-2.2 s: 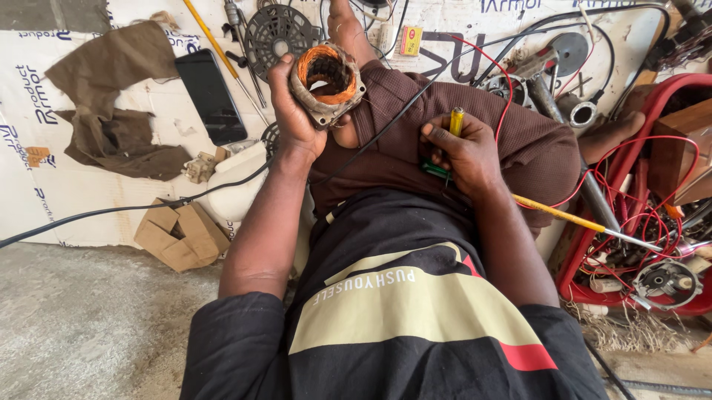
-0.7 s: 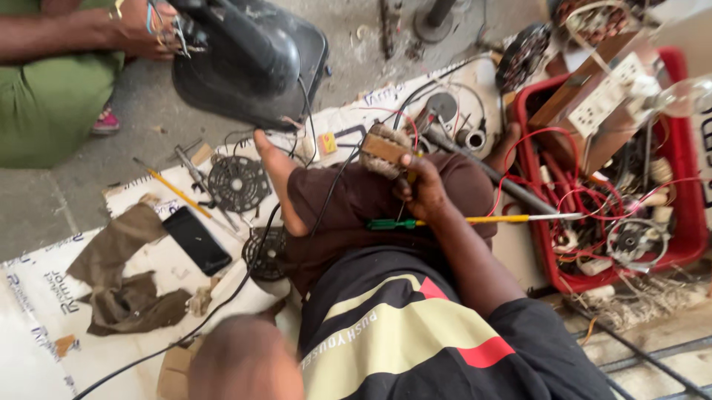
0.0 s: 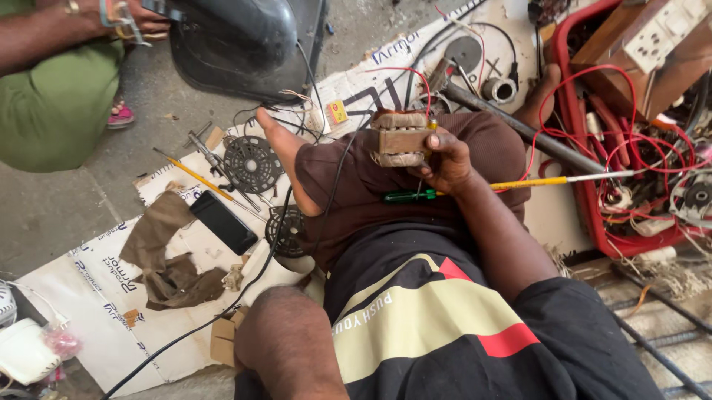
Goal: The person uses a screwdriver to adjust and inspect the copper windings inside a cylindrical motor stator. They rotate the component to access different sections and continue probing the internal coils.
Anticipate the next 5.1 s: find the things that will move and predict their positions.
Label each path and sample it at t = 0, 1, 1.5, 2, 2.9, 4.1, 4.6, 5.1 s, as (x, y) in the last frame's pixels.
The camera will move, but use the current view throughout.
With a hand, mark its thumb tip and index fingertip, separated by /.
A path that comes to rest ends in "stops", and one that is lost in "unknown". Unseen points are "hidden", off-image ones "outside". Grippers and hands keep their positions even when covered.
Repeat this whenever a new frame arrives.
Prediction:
motor stator with copper windings: (402, 140) (403, 127) (403, 138) (355, 175) (265, 283) (320, 223) (341, 177) (358, 152)
small yellow tester screwdriver: (429, 142) (413, 176) (411, 182) (372, 140) (295, 225) (376, 193) (388, 161) hidden
left hand: (345, 167)/(335, 149) (347, 189)/(327, 191) (352, 164)/(350, 153) (287, 190)/(288, 159) (302, 299)/(235, 258) (354, 258)/(285, 197) (298, 203)/(313, 168) (278, 170)/(322, 150)
right hand: (433, 139)/(400, 132) (451, 129)/(403, 125) (449, 136)/(396, 126) (372, 160)/(360, 160) (250, 210)/(275, 239) (360, 236)/(326, 183) (388, 177)/(349, 167) (413, 140)/(352, 148)

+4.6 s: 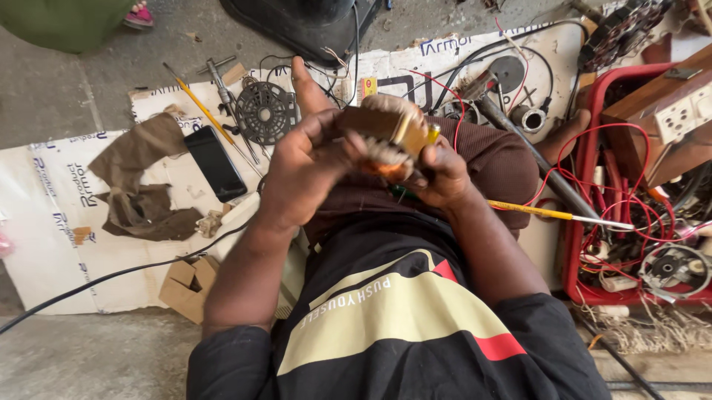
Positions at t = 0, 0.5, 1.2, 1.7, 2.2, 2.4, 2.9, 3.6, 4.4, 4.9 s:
motor stator with copper windings: (385, 136) (408, 116) (404, 125) (386, 128) (372, 131) (380, 132) (387, 136) stops
small yellow tester screwdriver: (429, 138) hidden hidden hidden (500, 88) (480, 72) (448, 74) (448, 78) (446, 79) (435, 80)
left hand: (351, 137)/(361, 117) (333, 102)/(365, 108) (341, 115)/(395, 129) (331, 108)/(384, 99) (324, 118)/(277, 80) (332, 119)/(280, 82) (339, 118)/(279, 84) (344, 117)/(299, 83) (343, 120)/(283, 86) (345, 120)/(286, 86)
right hand: (429, 151)/(385, 134) (469, 120)/(398, 114) (459, 120)/(401, 120) (444, 122)/(390, 115) (523, 83)/(505, 73) (497, 67)/(501, 44) (443, 87)/(471, 21) (440, 95)/(469, 28) (439, 96)/(466, 32) (435, 92)/(443, 42)

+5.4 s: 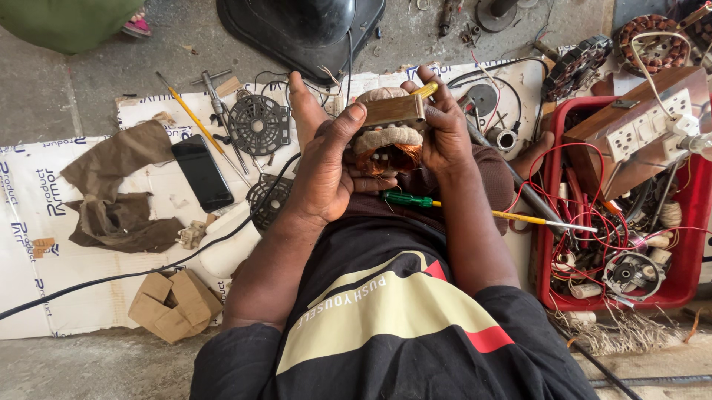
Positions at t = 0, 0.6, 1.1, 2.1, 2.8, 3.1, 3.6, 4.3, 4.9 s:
motor stator with copper windings: (389, 131) (386, 131) (388, 132) (388, 132) (389, 134) (390, 137) (391, 136) (357, 126) (365, 125)
small yellow tester screwdriver: (422, 93) (437, 90) (439, 90) (427, 90) (429, 90) (423, 88) (414, 91) (493, 178) (405, 182)
left hand: (354, 109)/(296, 86) (354, 109)/(289, 84) (356, 110)/(292, 83) (357, 110)/(292, 81) (359, 110)/(292, 84) (363, 111)/(292, 87) (357, 113)/(366, 116) (323, 105)/(288, 83) (331, 111)/(294, 81)
right hand: (420, 104)/(424, 70) (431, 106)/(458, 50) (432, 102)/(453, 51) (422, 104)/(435, 55) (423, 104)/(437, 51) (422, 101)/(432, 48) (418, 100)/(420, 66) (502, 200)/(509, 174) (393, 189)/(402, 167)

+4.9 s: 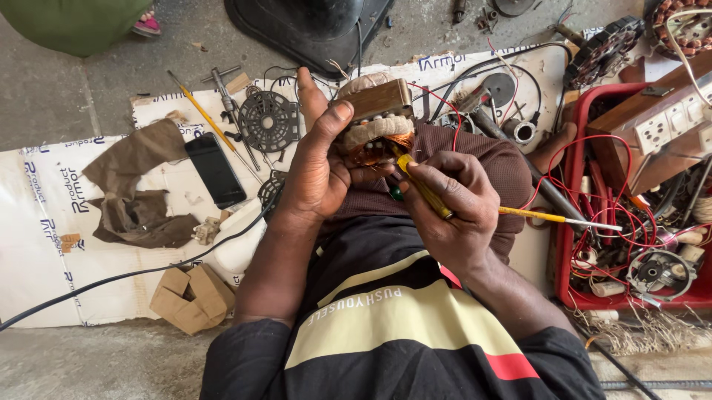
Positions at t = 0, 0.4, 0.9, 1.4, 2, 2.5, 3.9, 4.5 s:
motor stator with copper windings: (375, 119) (374, 116) (372, 116) (371, 116) (369, 116) (362, 114) (398, 124) (401, 125)
small yellow tester screwdriver: (417, 180) (403, 174) (401, 171) (404, 173) (405, 174) (426, 193) (485, 115) (444, 102)
left hand: (338, 108)/(301, 75) (337, 106)/(303, 75) (335, 106)/(304, 75) (334, 107)/(304, 76) (330, 106)/(305, 75) (324, 102)/(308, 73) (372, 102)/(303, 83) (382, 102)/(306, 83)
right hand: (405, 187)/(414, 165) (393, 183)/(396, 164) (389, 180)/(393, 162) (392, 178)/(394, 161) (394, 184)/(398, 165) (431, 208)/(435, 189) (503, 118)/(520, 102) (447, 100)/(455, 84)

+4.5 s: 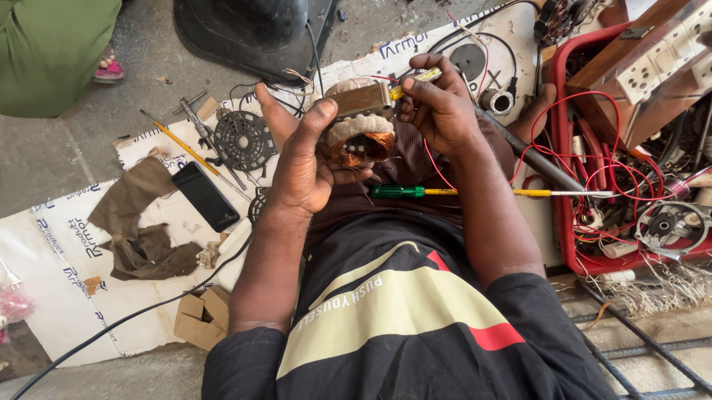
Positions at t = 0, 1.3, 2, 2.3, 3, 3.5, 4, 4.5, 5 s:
small yellow tester screwdriver: (409, 83) (408, 86) (405, 89) (408, 89) (404, 77) (398, 85) (400, 75) (397, 78) (394, 81)
right hand: (411, 81)/(418, 61) (404, 88)/(410, 72) (398, 93)/(395, 84) (397, 87)/(389, 87) (393, 69)/(390, 72) (392, 67)/(396, 78) (386, 67)/(388, 71) (385, 68)/(376, 75) (406, 59)/(405, 75)

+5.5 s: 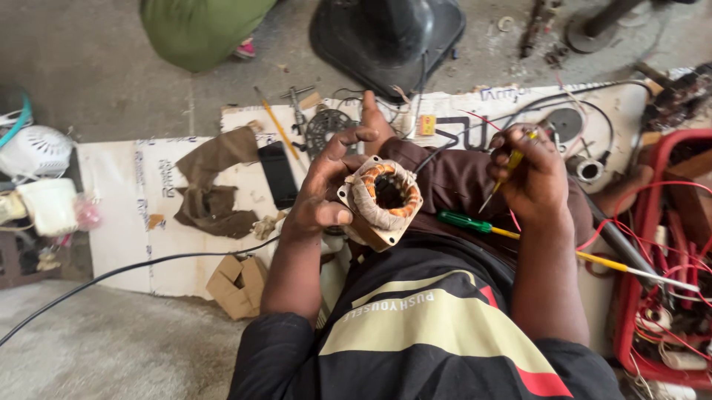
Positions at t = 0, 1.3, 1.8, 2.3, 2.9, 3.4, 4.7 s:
motor stator with copper windings: (382, 200) (352, 198) (361, 198) (370, 194) (375, 189) (381, 194) (423, 161)
small yellow tester screwdriver: (508, 169) (435, 198) (411, 184) (415, 183) (418, 177) (416, 174) (442, 198)
left hand: (345, 212)/(374, 134) (317, 199)/(351, 156) (341, 212)/(355, 154) (363, 219)/(364, 159) (368, 210)/(368, 154) (369, 202)/(375, 157) (433, 130)/(405, 120)
right hand: (519, 138)/(517, 137) (403, 195)/(401, 185) (381, 192)/(378, 182) (392, 185)/(388, 176) (397, 180)/(392, 171) (399, 178)/(394, 172) (440, 135)/(416, 144)

